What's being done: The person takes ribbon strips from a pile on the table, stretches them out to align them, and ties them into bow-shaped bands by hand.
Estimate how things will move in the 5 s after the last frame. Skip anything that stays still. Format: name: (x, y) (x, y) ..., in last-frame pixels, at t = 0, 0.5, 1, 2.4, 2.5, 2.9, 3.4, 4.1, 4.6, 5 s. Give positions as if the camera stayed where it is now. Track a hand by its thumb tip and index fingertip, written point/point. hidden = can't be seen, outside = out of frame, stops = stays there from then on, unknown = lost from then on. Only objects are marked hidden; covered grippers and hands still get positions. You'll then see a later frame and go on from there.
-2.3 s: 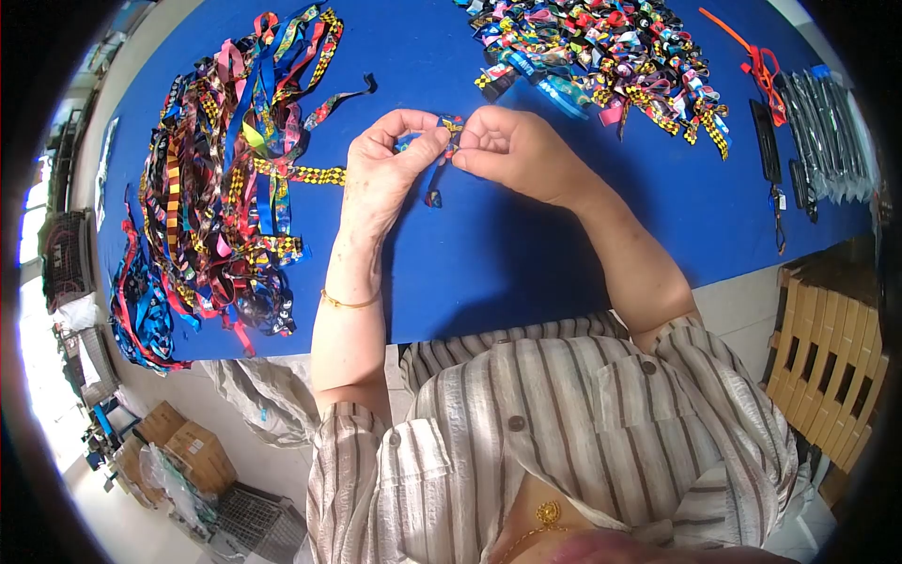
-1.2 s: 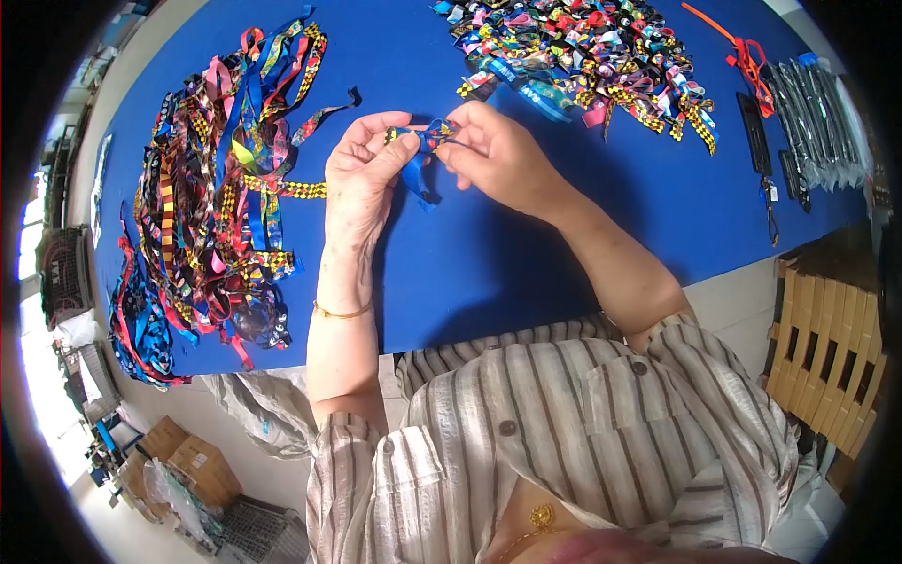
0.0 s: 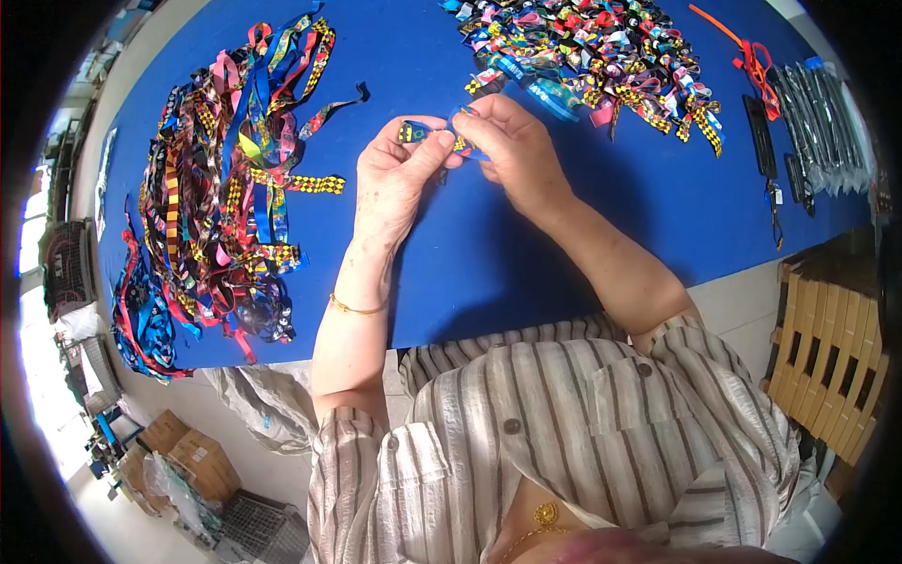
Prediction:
blue patterned ribbon: (454, 141) (454, 144) (453, 140) (466, 169) (468, 170) (469, 162) (450, 143) (452, 152) (457, 153) (445, 173)
left hand: (447, 134)/(445, 126) (443, 138)/(440, 126) (435, 135)/(428, 120) (463, 161)/(459, 155) (463, 164)/(459, 157) (464, 164)/(454, 163) (441, 140)/(443, 127) (439, 146)/(439, 152) (444, 151)/(442, 149) (433, 167)/(416, 167)
right hand: (460, 119)/(465, 131) (456, 118)/(458, 136) (460, 117)/(463, 135) (460, 143)/(471, 149) (463, 143)/(474, 146) (460, 132)/(466, 138) (468, 132)/(457, 122) (485, 124)/(473, 114) (460, 129)/(468, 144) (465, 146)/(491, 154)

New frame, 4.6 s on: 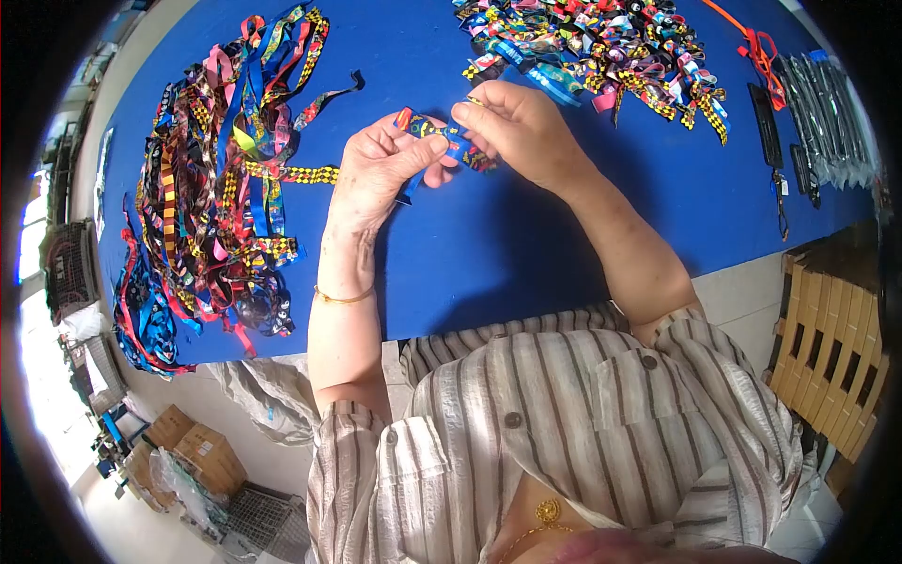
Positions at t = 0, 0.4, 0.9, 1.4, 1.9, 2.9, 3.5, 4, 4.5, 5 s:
blue patterned ribbon: (454, 140) (443, 160) (414, 161) (427, 155) (427, 155) (435, 162) (436, 160) stops
left hand: (440, 138)/(438, 136) (430, 154)/(413, 155) (527, 326)/(546, 297) (626, 507)/(695, 482) (386, 213)/(394, 175) (434, 209)/(420, 157) (435, 206)/(422, 158) (433, 208)/(425, 156) (434, 204)/(428, 154) (464, 195)/(428, 154)
right hand: (457, 115)/(466, 130) (463, 133)/(490, 141) (428, 165)/(442, 168) (408, 300)/(417, 290) (431, 220)/(446, 217) (406, 129)/(414, 126) (449, 142)/(464, 134) (452, 136)/(466, 121) (464, 189)/(476, 177) (483, 200)/(493, 189)

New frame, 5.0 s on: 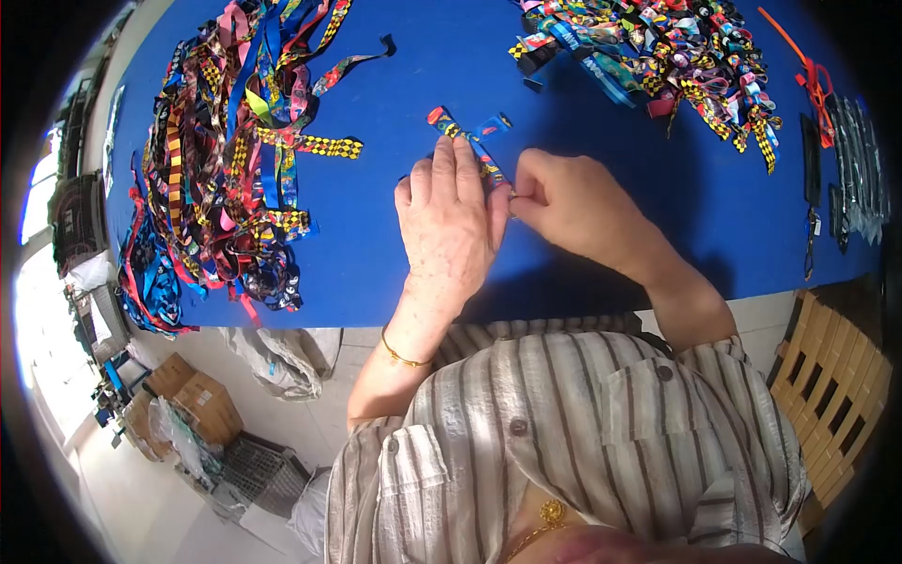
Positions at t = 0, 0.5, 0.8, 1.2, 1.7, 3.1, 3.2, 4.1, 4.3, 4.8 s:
blue patterned ribbon: (472, 141) (453, 135) (454, 134) (459, 142) (465, 141) (462, 136) (461, 136) (472, 141) stops
left hand: (498, 188)/(463, 139) (498, 200)/(460, 142) (497, 201)/(460, 141) (506, 215)/(463, 147) stops
right hand: (519, 198)/(531, 187) (492, 172)/(476, 145) (502, 188)/(477, 138) (496, 189)/(482, 145) (495, 189)/(481, 143) (496, 191)/(482, 139) (494, 193)/(479, 137) (500, 188)/(494, 128) stops

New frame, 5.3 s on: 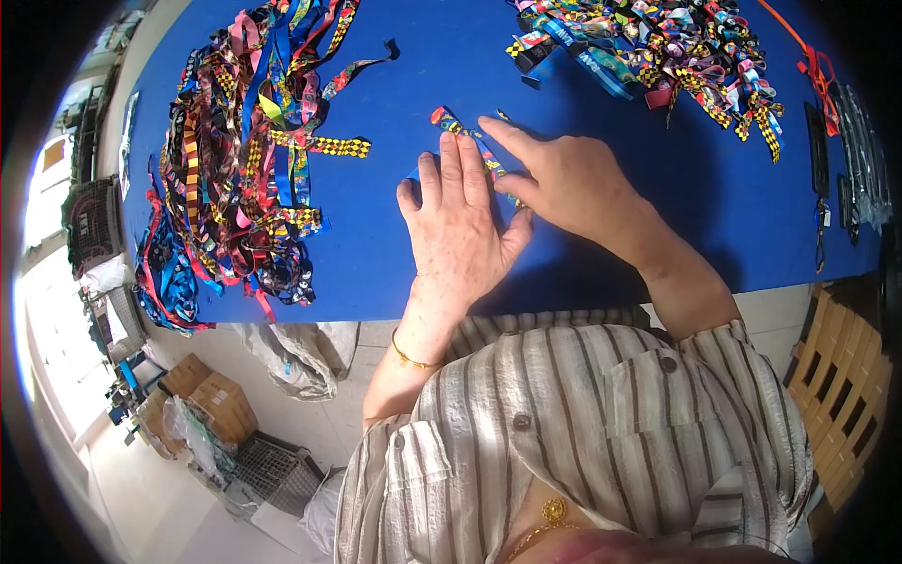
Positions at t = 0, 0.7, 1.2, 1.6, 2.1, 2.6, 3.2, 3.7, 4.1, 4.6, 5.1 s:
blue patterned ribbon: (475, 140) (474, 148) (502, 140) (583, 70) (597, 58) (600, 55) (593, 57) (583, 58) (572, 43) hidden hidden
left hand: (517, 210)/(465, 138) (423, 169)/(407, 149) (461, 151)/(431, 112) (508, 119)/(483, 83) (589, 102)/(599, 83) (592, 97)/(595, 63) (579, 102)/(591, 64) (573, 106)/(587, 71) (579, 107)/(579, 77) (585, 135)/(567, 93) (585, 138)/(568, 95)
right hand: (502, 186)/(493, 126) (501, 136)/(517, 125) (532, 130)/(538, 120) (618, 58)/(623, 55) (624, 43)/(632, 42) (623, 52)/(633, 47) (606, 86)/(612, 90) (605, 82)/(611, 80) (575, 93)/(574, 87) (558, 119)/(561, 129) (554, 120)/(565, 135)

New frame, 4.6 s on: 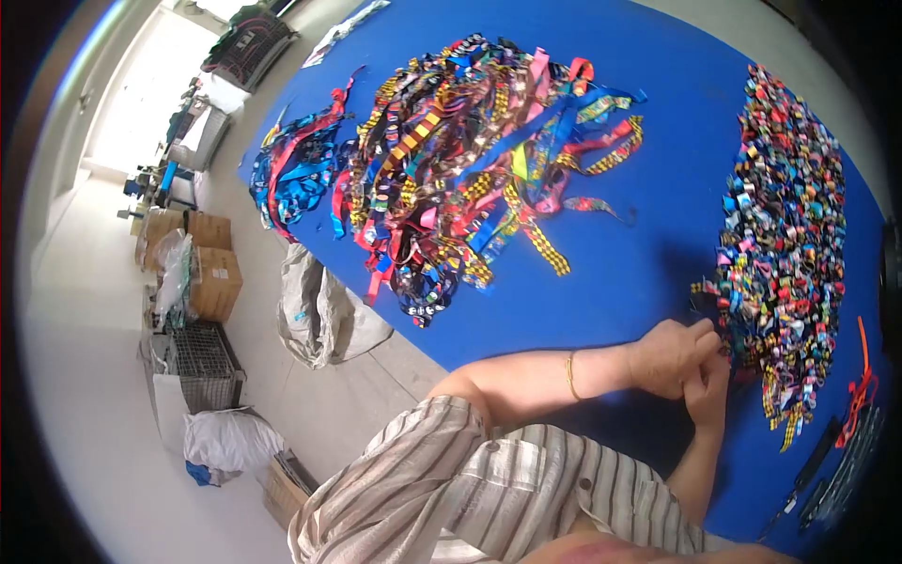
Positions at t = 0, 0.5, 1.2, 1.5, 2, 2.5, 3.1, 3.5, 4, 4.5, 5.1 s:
left hand: (692, 377)/(705, 349) (691, 379)/(705, 351) (693, 371)/(730, 344) (621, 441)/(659, 430) outside (237, 536)/(246, 545) (243, 550)/(252, 562) (224, 538)/(235, 548) outside outside (622, 307)/(617, 307)
right hand: (688, 359)/(684, 364) (687, 360)/(684, 371) (689, 358)/(680, 362) (681, 354)/(686, 375) (678, 352)/(685, 373) (677, 352)/(680, 371) (675, 353)/(682, 370) (673, 353)/(679, 368) (672, 352)/(678, 367) stops

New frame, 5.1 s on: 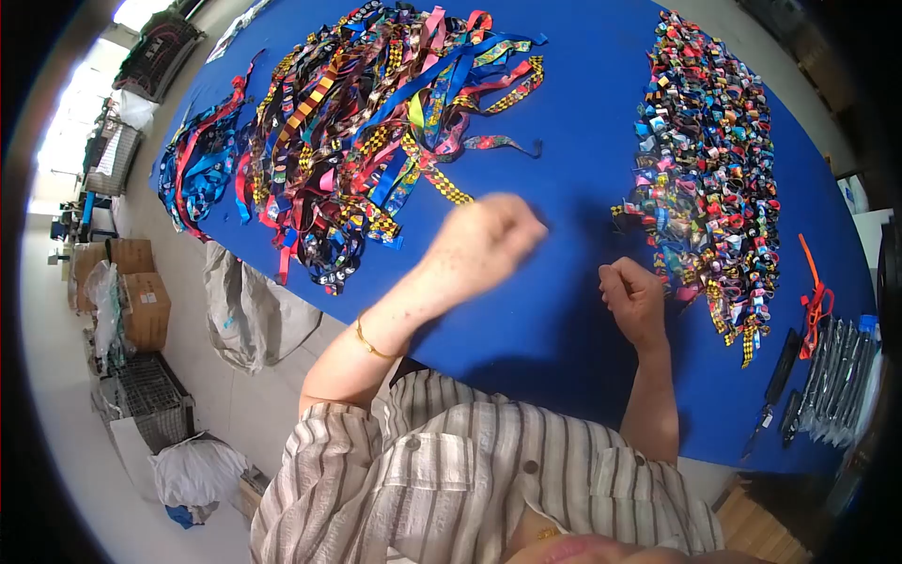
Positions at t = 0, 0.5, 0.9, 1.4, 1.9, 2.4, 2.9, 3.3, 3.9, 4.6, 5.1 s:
yellow checkered ribbon with red figures: (516, 94) (516, 94) (504, 86) (561, 157) (610, 269) (603, 263) (567, 309) (584, 324) (595, 328) (565, 314) (579, 322)
left hand: (537, 229)/(532, 231) (456, 117)/(446, 111) (454, 82)/(451, 78) (554, 132)/(538, 153) (590, 255)/(585, 245) (445, 222)/(457, 207) (439, 250)/(445, 246) (433, 258)/(445, 251) (448, 266)/(446, 249) (516, 286)/(520, 281) (482, 268)/(485, 265)
right hand: (602, 268)/(609, 287) (601, 270)/(607, 287) (604, 272)/(613, 287) (603, 278)/(606, 277) (628, 286)/(618, 297) (660, 296)/(652, 311) (671, 367)/(672, 371) (690, 380)/(693, 389) (711, 389)/(716, 396) (584, 319)/(591, 319) (615, 332)/(622, 330)

